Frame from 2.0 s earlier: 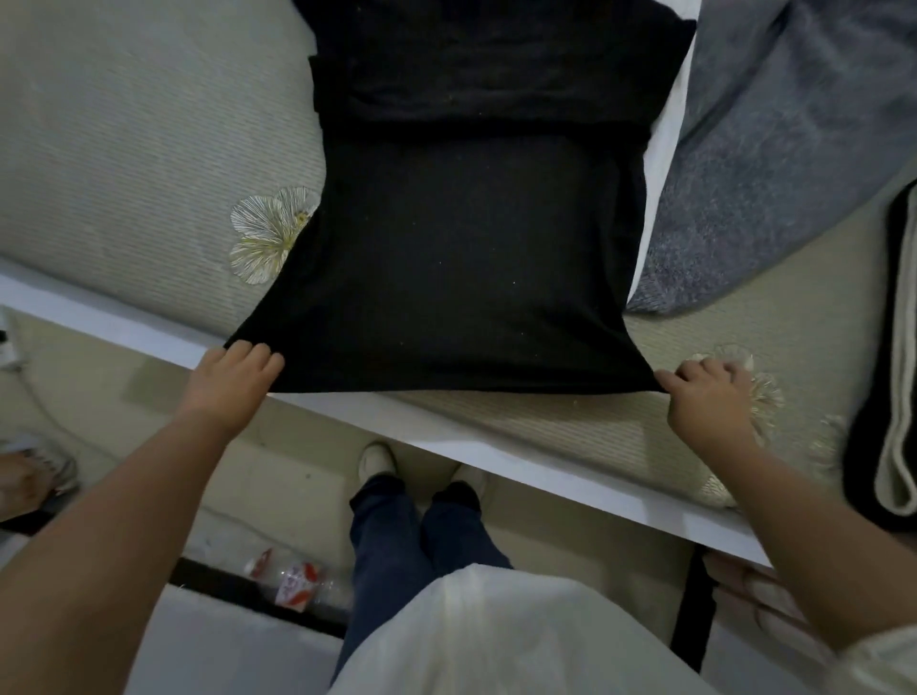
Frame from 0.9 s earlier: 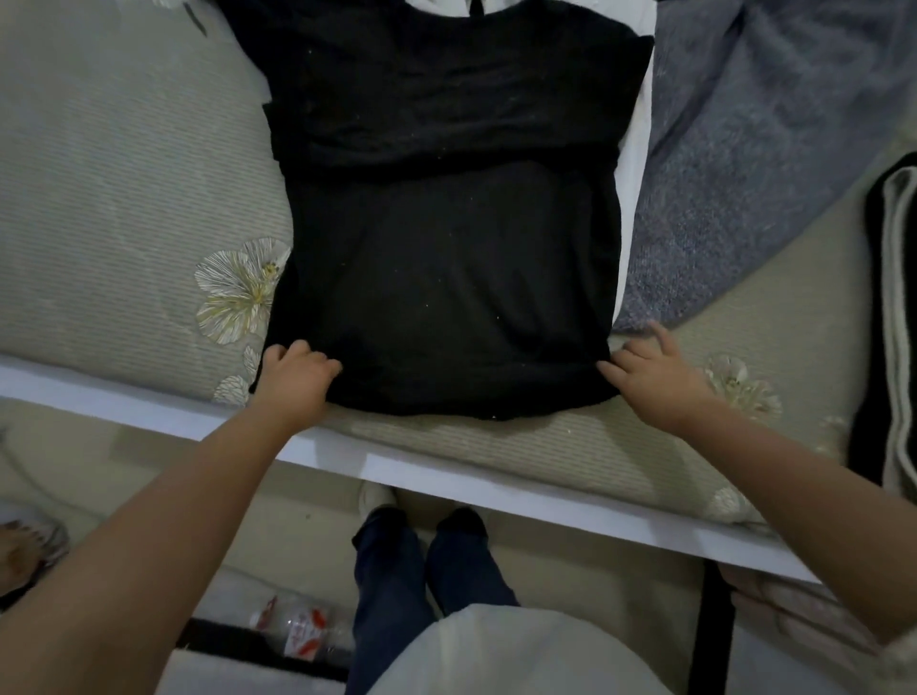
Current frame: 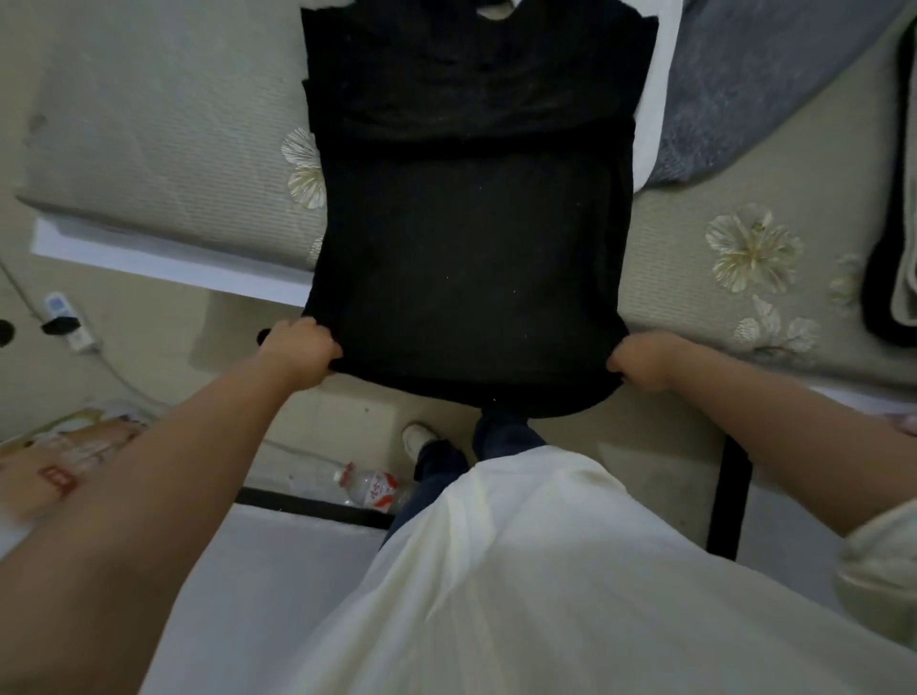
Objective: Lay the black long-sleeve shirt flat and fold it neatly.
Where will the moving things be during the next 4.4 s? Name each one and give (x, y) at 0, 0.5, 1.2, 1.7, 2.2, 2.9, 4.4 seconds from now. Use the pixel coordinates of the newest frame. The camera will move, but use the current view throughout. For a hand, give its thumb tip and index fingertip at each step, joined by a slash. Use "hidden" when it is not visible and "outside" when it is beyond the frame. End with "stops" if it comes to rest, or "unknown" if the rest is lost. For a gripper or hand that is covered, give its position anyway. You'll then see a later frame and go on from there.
black long-sleeve shirt: (473, 201) (480, 172) (493, 229) (476, 196) (472, 175) (471, 158) (585, 275)
left hand: (336, 357)/(338, 351) (298, 76)/(295, 79) outside (437, 136)/(402, 145) (401, 143)/(373, 134) (391, 173)/(403, 139) (514, 150)/(559, 159)
right hand: (626, 372)/(610, 369) (681, 47)/(675, 52) (652, 13)/(652, 2) (580, 139)/(588, 134) (610, 177)/(645, 154) (599, 201)/(634, 159) (466, 274)/(518, 271)

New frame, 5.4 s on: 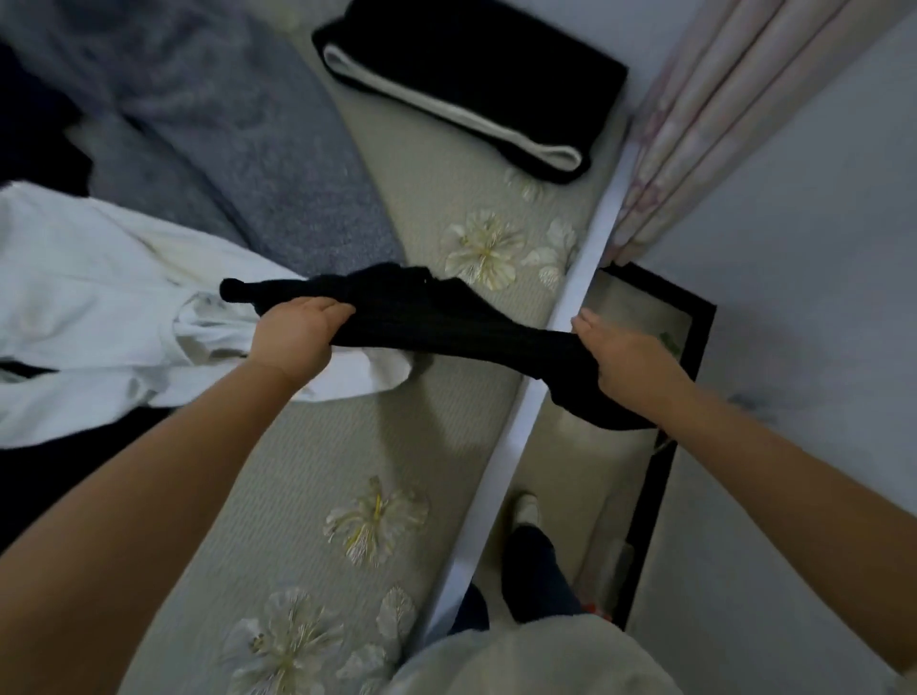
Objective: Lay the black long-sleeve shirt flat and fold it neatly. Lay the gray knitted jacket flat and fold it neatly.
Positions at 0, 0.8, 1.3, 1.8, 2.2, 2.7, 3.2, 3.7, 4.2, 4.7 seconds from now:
black long-sleeve shirt: (451, 327) outside (486, 70) stops
gray knitted jacket: (229, 136) (229, 136) (229, 136) (229, 136) (229, 136) (214, 124) (264, 124) (392, 153) (405, 154) (466, 193)
left hand: (315, 324)/(349, 300) outside (446, 103)/(440, 80) (322, 187)/(296, 174) (213, 231)/(164, 231) (213, 241)/(184, 254) (239, 228)/(191, 228) (369, 217)/(355, 232) (410, 264)/(399, 278) (480, 349)/(473, 338)
right hand: (594, 356)/(571, 307) outside (519, 141)/(513, 117) (381, 152)/(370, 120) (228, 164)/(207, 124) (218, 151)/(186, 130) (341, 168)/(315, 152) (545, 223)/(547, 232) (429, 154)/(419, 158) (606, 235)/(602, 245)

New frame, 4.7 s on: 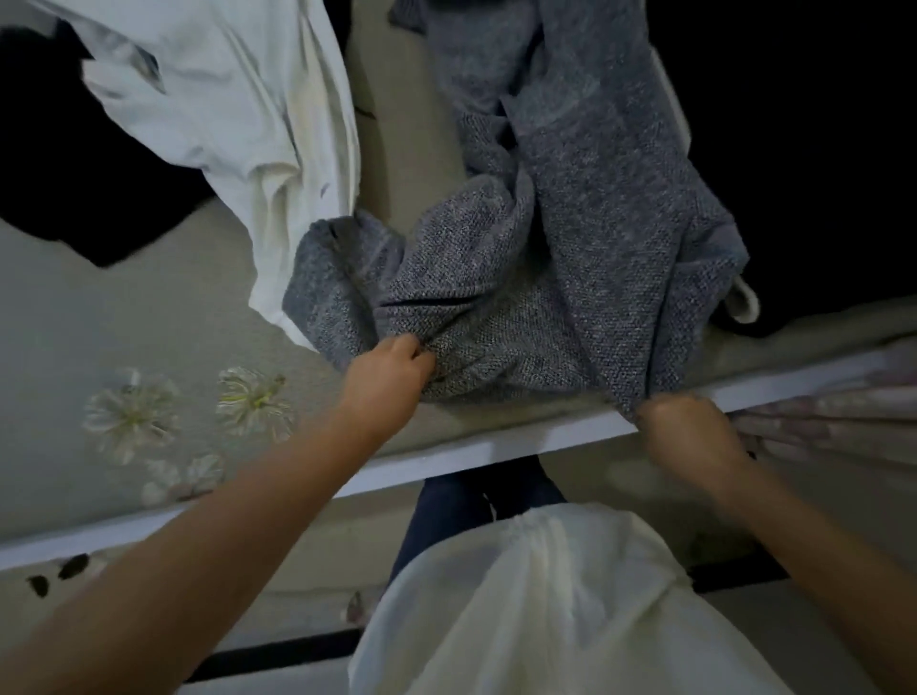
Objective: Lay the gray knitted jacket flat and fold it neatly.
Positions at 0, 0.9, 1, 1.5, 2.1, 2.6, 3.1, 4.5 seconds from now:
gray knitted jacket: (545, 244) (573, 255) (585, 250) (528, 231) (447, 268) (460, 267) (363, 173) outside
left hand: (399, 389)/(408, 374) (526, 194)/(513, 182) (560, 164)/(547, 153) (446, 201)/(458, 192) (403, 203)/(399, 204) (421, 179)/(419, 180) outside unknown
right hand: (661, 424)/(648, 427) (849, 404)/(852, 414) (815, 439)/(819, 448) (624, 173)/(634, 152) (565, 302)/(596, 300) (596, 274)/(607, 280) outside unknown

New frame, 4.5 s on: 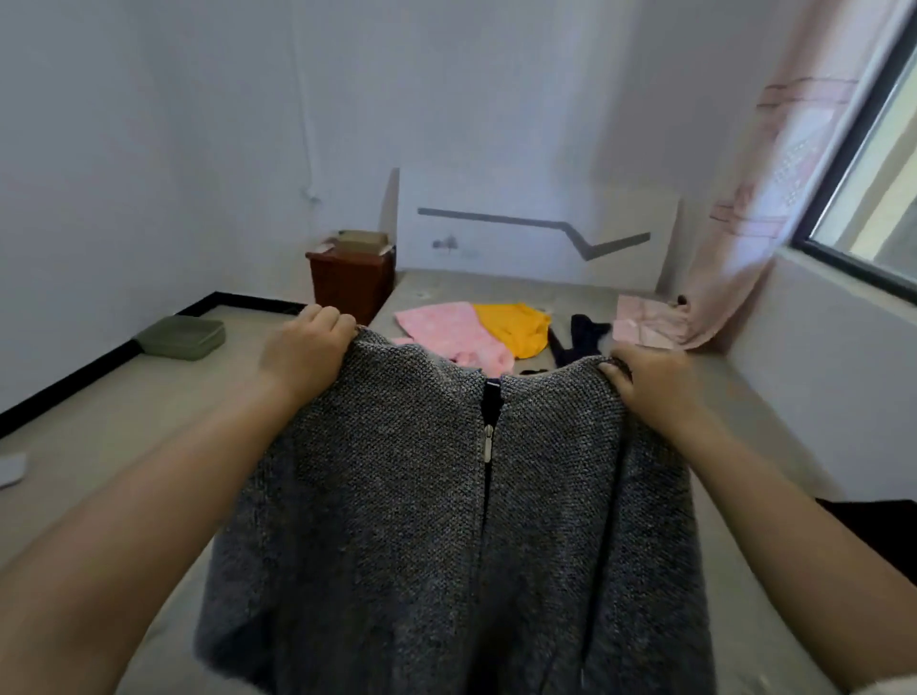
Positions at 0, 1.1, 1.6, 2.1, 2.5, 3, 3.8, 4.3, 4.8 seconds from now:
gray knitted jacket: (466, 530) (430, 496) (423, 506) (417, 520) (408, 530) (407, 547) (420, 505) (417, 457) (416, 508)
left hand: (335, 342)/(331, 341) (388, 501)/(380, 483) (340, 566)/(340, 539) (307, 579)/(303, 581) (301, 588)/(295, 586) (299, 617)/(304, 605) (418, 427)/(412, 430) (405, 392)/(406, 393) (435, 513)/(435, 492)
right hand: (604, 358)/(615, 355) (473, 514)/(484, 501) (482, 567)/(486, 538) (502, 637)/(493, 616) (481, 617)/(487, 623) (454, 599)/(463, 606) (470, 426)/(486, 443) (472, 374)/(476, 366) (506, 501)/(520, 494)

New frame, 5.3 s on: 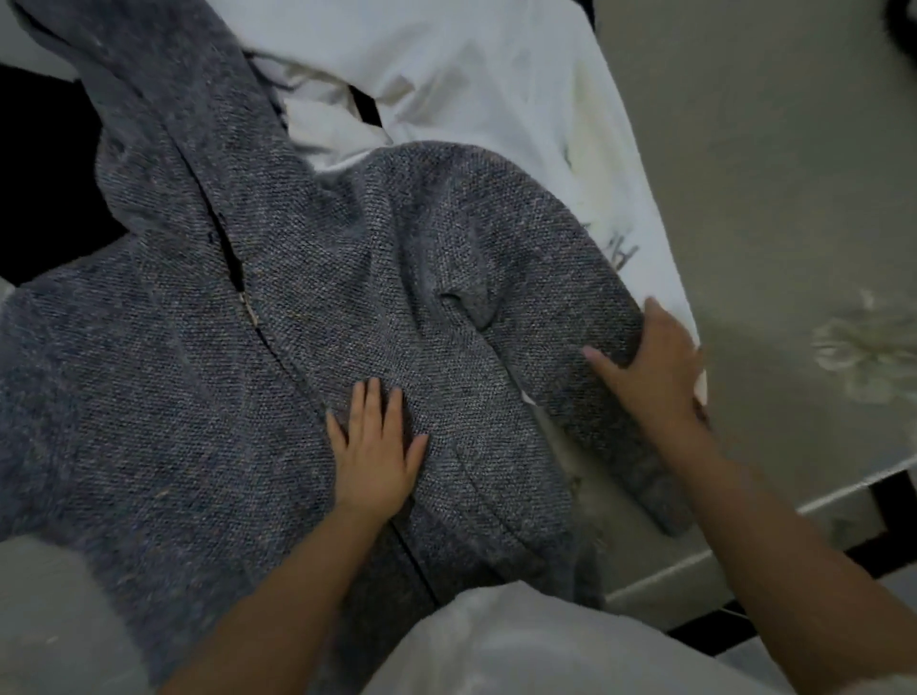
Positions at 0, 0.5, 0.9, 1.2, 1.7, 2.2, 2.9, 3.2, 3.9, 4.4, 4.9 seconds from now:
gray knitted jacket: (315, 387) (369, 311) (354, 278) (345, 312) (332, 345) (320, 433) (227, 448) (249, 438) (71, 490) (148, 506) (22, 588)
left hand: (431, 422)/(389, 383) (545, 276)/(510, 210) (520, 273)/(487, 213) (517, 276)/(484, 219) (474, 259)/(430, 202) (143, 512)/(84, 494) (30, 515)/outside (79, 522)/(83, 522) outside outside outside
right hand: (584, 349)/(639, 308) (873, 17)/(860, 21) (758, 200)/(788, 224) (758, 171)/(769, 192) (626, 48)/(611, 82) (278, 482)/(239, 431) (250, 432)/(242, 377) (149, 488)/(136, 436) (37, 508)/(22, 466) (176, 568)/(144, 536) (106, 609)/(81, 553)

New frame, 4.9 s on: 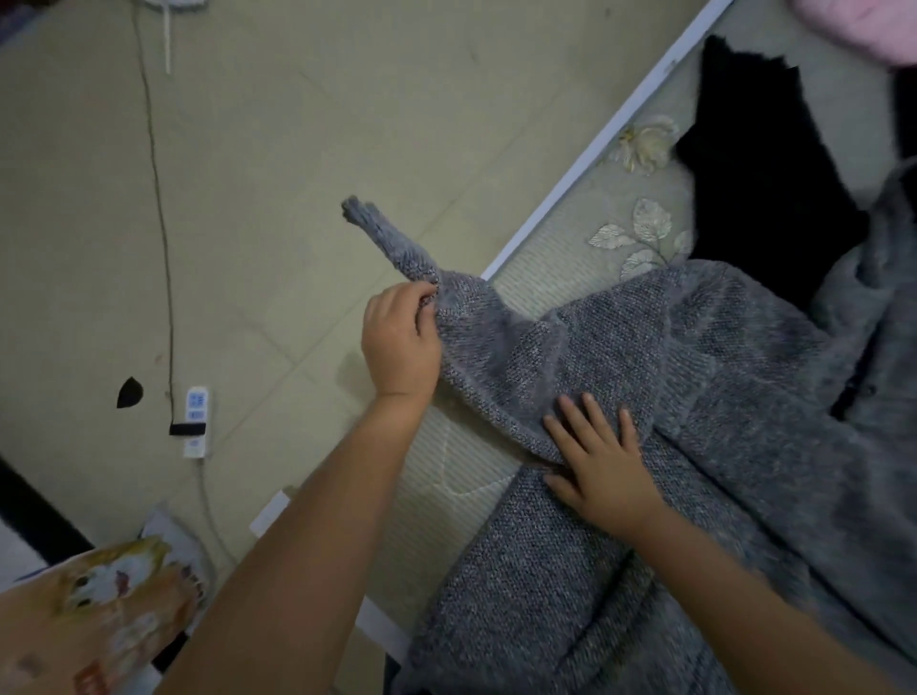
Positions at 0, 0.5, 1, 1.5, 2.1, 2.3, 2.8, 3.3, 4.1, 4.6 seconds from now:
gray knitted jacket: (702, 480) (903, 591) (814, 596) (804, 575) (759, 532) (752, 525) (788, 489) (777, 451) (768, 547) (779, 593)
left hand: (418, 302)/(420, 287) outside (792, 558)/(818, 510) (693, 498)/(726, 435) (618, 405)/(642, 372) (625, 410)/(636, 373) (757, 340)/(726, 291) (767, 337)/(716, 290) (778, 378)/(770, 332) (778, 503)/(815, 476)
right hand: (538, 467)/(542, 408) outside outside outside (789, 525)/(821, 488) (773, 516)/(808, 485) (876, 463)/(859, 468) outside (887, 603)/(850, 568) (891, 642)/(897, 630)

